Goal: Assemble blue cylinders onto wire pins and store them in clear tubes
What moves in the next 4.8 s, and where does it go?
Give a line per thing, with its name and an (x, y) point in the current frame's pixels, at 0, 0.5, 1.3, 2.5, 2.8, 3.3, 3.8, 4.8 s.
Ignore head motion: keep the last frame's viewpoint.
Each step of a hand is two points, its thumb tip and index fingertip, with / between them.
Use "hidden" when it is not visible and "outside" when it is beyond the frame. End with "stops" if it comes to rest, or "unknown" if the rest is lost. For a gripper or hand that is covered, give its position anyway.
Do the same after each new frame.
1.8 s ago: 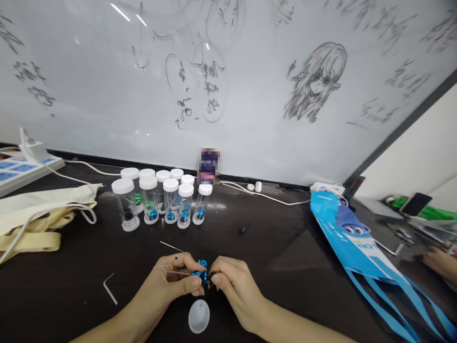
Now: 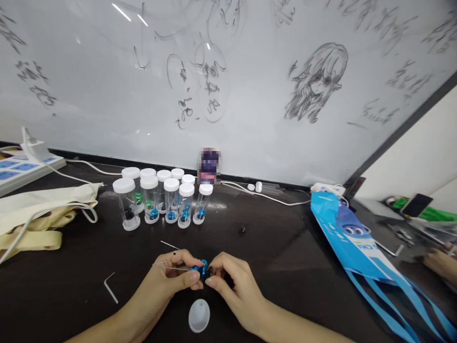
right hand: (207, 276)/(211, 282) (208, 276)/(215, 288) (208, 278)/(211, 283) (208, 277)/(212, 283) (209, 277)/(214, 292) (207, 279)/(215, 291) (208, 279)/(208, 273) (209, 275)/(212, 285)

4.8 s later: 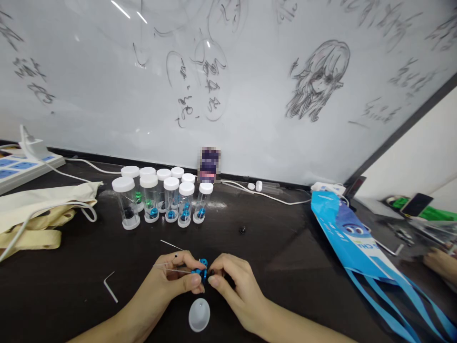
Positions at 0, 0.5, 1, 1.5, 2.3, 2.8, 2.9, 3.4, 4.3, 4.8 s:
right hand: (210, 275)/(212, 285) (207, 281)/(211, 284) (209, 278)/(214, 293) (205, 285)/(212, 285) (206, 285)/(215, 293) (206, 287)/(213, 293) (207, 282)/(214, 296) (202, 290)/(212, 287) (206, 281)/(212, 284) (211, 279)/(213, 295)

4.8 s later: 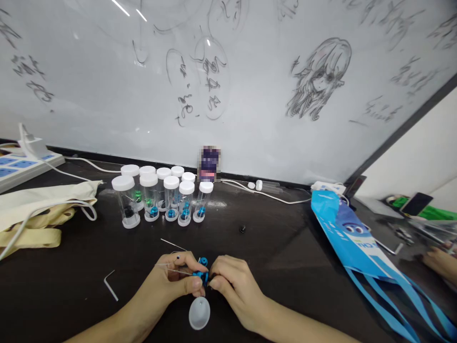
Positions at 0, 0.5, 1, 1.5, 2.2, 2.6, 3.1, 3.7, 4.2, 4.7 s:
right hand: (211, 278)/(213, 294) (210, 278)/(216, 294) (216, 278)/(218, 288) (208, 276)/(214, 293) (209, 279)/(213, 296) (210, 274)/(213, 286) (209, 277)/(213, 288) (216, 277)/(214, 292) (209, 275)/(214, 285) (208, 278)/(211, 284)

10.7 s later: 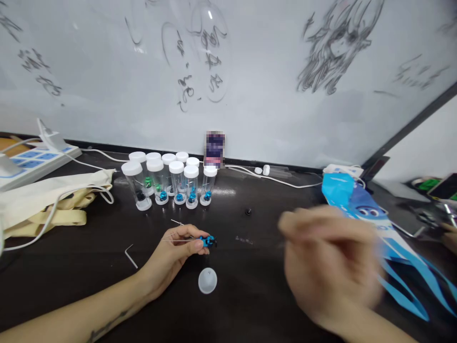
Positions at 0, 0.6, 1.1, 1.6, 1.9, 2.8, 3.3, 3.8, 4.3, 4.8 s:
small blue cylinder: hidden (229, 224) (239, 218) stops
right hand: (266, 237)/(258, 228) (229, 227)/(227, 226) (221, 230)/(225, 241) (213, 246)/(218, 248) (213, 246)/(218, 252) (212, 251)/(216, 253) (215, 243)/(217, 253) (214, 248)/(214, 248) (215, 243)/(218, 259) (212, 249)/(217, 252)

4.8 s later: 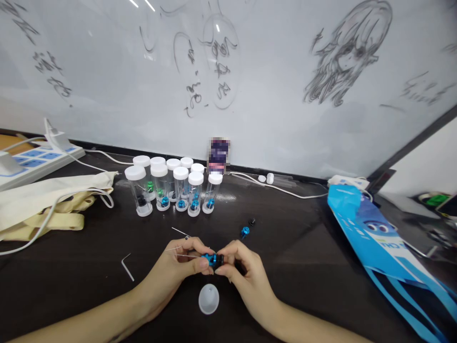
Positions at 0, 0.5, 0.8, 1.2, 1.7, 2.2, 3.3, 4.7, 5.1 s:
right hand: (216, 264)/(221, 267) (221, 256)/(224, 278) (220, 256)/(225, 279) (217, 262)/(221, 269) (219, 259)/(224, 282) (218, 260)/(224, 284) (216, 264)/(221, 263) (213, 270)/(222, 272) (218, 262)/(224, 282)

